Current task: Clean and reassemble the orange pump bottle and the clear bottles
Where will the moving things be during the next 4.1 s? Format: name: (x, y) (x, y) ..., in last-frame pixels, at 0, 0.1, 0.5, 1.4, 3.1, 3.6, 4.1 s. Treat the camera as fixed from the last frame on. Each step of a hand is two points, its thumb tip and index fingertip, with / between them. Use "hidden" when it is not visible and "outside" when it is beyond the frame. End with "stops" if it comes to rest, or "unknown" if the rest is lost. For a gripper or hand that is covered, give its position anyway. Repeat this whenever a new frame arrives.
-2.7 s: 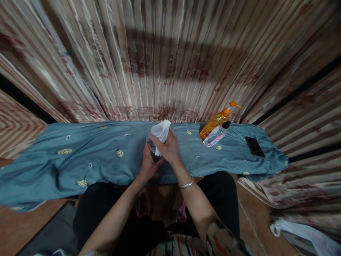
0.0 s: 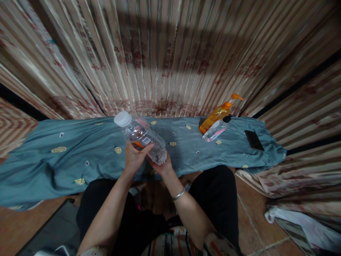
clear plastic water bottle: hidden hidden (147, 138) (151, 140) (131, 136) (127, 134) (126, 135)
white bottle cap: hidden hidden (145, 124) (153, 124) (123, 119) (120, 120) (118, 120)
white wipe: hidden (160, 157) (160, 144) (163, 133) (175, 150) (156, 139) (203, 151)
right hand: (158, 144)/(154, 144) (159, 143)/(155, 144) (159, 139)/(156, 144) (161, 126)/(157, 132) (179, 144)/(178, 147) (157, 143)/(155, 138) (203, 154)/(197, 147)

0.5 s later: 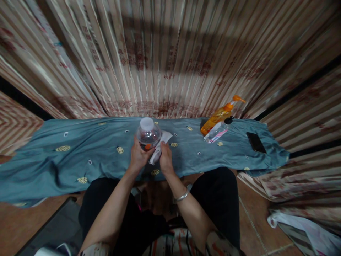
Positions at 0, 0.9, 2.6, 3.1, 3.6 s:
clear plastic water bottle: (148, 139) (153, 141) (133, 136) (129, 134) (128, 135)
white bottle cap: (147, 124) (154, 125) (125, 119) (122, 120) (120, 121)
white wipe: (161, 144) (165, 134) (176, 151) (157, 140) (204, 153)
left hand: (156, 146)/(142, 133) (161, 152)/(148, 136) (143, 142)/(125, 129) (138, 140)/(120, 130) (139, 141)/(121, 131)
right hand: (160, 140)/(157, 145) (163, 127)/(158, 133) (180, 145)/(179, 148) (158, 143)/(156, 139) (204, 155)/(198, 148)

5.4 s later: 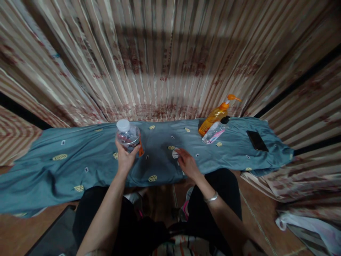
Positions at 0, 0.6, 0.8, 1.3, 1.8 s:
white wipe: (175, 154) (167, 151) (167, 150) (167, 151) (171, 155)
left hand: (139, 145)/(121, 134) (138, 143)/(132, 139) (139, 144)/(131, 139) unknown
right hand: (178, 158)/(171, 151) (171, 156)/(165, 148) (169, 157)/(165, 148) (167, 160)/(164, 150) (246, 146)/(253, 143)

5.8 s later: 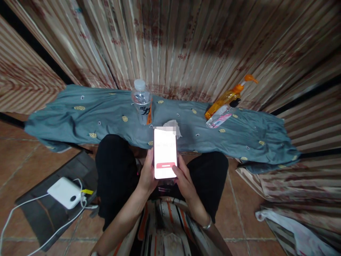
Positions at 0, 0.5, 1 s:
right hand: (169, 164)/(168, 151) (174, 158)/(167, 151) (172, 162)/(168, 150)

